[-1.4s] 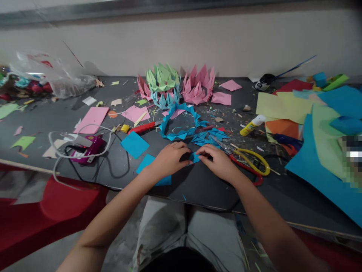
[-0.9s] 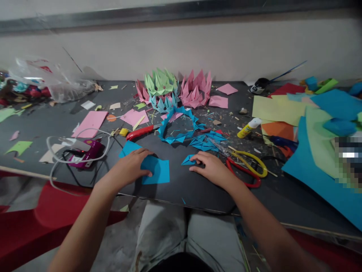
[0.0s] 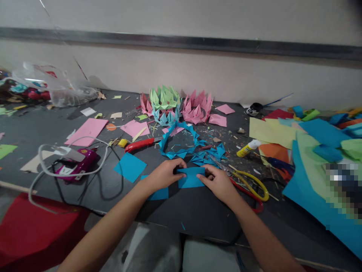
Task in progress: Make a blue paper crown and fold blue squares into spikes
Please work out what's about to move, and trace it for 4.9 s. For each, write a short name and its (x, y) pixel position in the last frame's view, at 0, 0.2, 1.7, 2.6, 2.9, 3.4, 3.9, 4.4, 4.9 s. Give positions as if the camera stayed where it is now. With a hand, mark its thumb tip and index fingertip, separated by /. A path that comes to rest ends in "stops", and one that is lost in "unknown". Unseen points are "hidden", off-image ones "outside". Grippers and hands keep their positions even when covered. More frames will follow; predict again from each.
blue origami paper square: (191, 178) (193, 180) (194, 183) (200, 182) (197, 184) (197, 183) (192, 183) (197, 183) (200, 180)
left hand: (187, 176)/(187, 171) (182, 178)/(186, 176) (181, 188)/(185, 188) (191, 195)/(195, 189) (191, 198)/(194, 189) (194, 195)/(194, 183) (185, 194)/(180, 182) (193, 191)/(189, 182) (195, 184)/(193, 180)
right hand: (198, 175)/(198, 173) (205, 176)/(200, 176) (209, 183)/(199, 184) (208, 182)/(202, 184) (202, 186)/(197, 179) (199, 186)/(196, 177) (200, 184)/(201, 176) (204, 181)/(205, 172) (179, 240)/(172, 222)

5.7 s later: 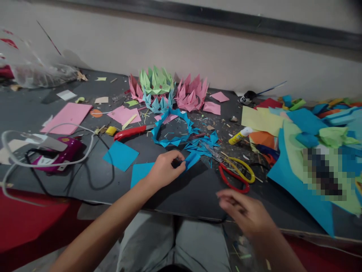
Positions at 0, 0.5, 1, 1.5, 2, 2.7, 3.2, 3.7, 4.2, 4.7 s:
blue origami paper square: (192, 159) (191, 175) (192, 179) (192, 179) (192, 179) (193, 179) (193, 180) stops
left hand: (183, 163)/(183, 164) (186, 162)/(180, 168) (184, 169)/(181, 170) (187, 172)/(186, 171) (187, 174)/(186, 173) (187, 174)/(186, 174) (186, 175)/(186, 174) (186, 175)/(187, 173) (186, 175)/(187, 174) (198, 193)/(193, 170)
right hand: (216, 195)/(213, 195) (198, 166)/(204, 175) (197, 169)/(192, 168) (198, 172)/(191, 166) (198, 174)/(191, 168) (198, 173)/(191, 170) (198, 173)/(191, 171) (198, 173)/(190, 171) (197, 173)/(191, 171) (197, 179)/(194, 173)

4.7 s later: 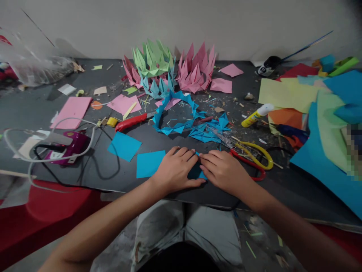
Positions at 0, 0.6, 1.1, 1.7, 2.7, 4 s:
left hand: (204, 181)/(198, 157) (206, 192)/(197, 159) (190, 185)/(189, 165) (192, 158)/(199, 155) (188, 153)/(182, 159) (190, 166)/(193, 162)
right hand: (202, 167)/(199, 161) (199, 157)/(193, 151) (198, 159)/(192, 151) (212, 162)/(210, 156) (206, 156)/(206, 161) (202, 164)/(196, 162)

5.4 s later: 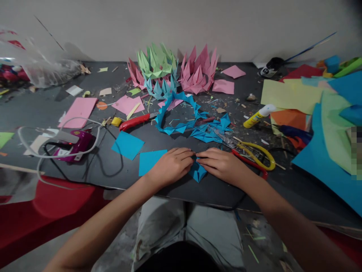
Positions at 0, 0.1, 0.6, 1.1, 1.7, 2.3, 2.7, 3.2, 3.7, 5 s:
left hand: (192, 165)/(192, 163) (192, 165)/(192, 163) (197, 173)/(196, 160) (193, 183)/(192, 167) (191, 164)/(192, 160) (191, 160)/(193, 158) (191, 162)/(192, 161) (192, 163)/(191, 162) (193, 165)/(191, 163) (194, 173)/(194, 161)
right hand: (202, 164)/(196, 162) (200, 164)/(196, 162) (202, 160)/(196, 159) (198, 158)/(192, 152) (197, 160)/(192, 154) (198, 158)/(197, 158) (199, 153)/(201, 157) (201, 159)/(196, 157) (199, 162)/(195, 159) (199, 159)/(194, 151)

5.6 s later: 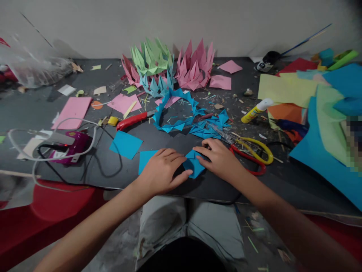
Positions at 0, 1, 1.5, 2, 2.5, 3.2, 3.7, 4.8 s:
blue origami paper square: (193, 165) (194, 165) (196, 163) (196, 163) (196, 155) (194, 156) stops
left hand: (192, 173)/(189, 160) (188, 180)/(187, 158) (192, 168)/(188, 160) (189, 152)/(191, 151) (190, 151)/(187, 152) (186, 155)/(186, 154) (185, 156)/(183, 157) (183, 163)/(184, 163)
right hand: (199, 156)/(193, 149) (200, 157)/(195, 152) (197, 165)/(198, 158) (199, 158)/(198, 152) (204, 152)/(200, 143) (198, 151)/(189, 145) (197, 152)/(185, 149) (200, 152)/(192, 156)

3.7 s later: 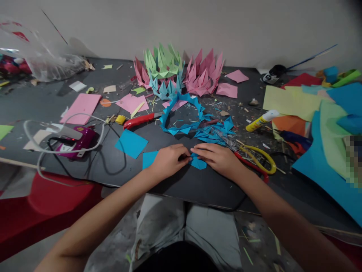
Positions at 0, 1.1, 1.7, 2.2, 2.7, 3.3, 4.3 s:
blue origami paper square: (197, 160) (198, 162) (199, 163) (199, 163) (202, 160) (202, 158) (203, 154)
left hand: (189, 159)/(186, 159) (187, 165)/(187, 165) (188, 167)/(186, 165) (191, 175)/(194, 164) (193, 177)/(193, 165) (198, 170)/(195, 163) (198, 165)/(199, 160)
right hand: (201, 156)/(190, 152) (204, 156)/(196, 159) (204, 157)/(195, 158) (203, 156)/(195, 158) (207, 155)/(198, 153) (209, 158)/(204, 159) (209, 165)/(202, 164)

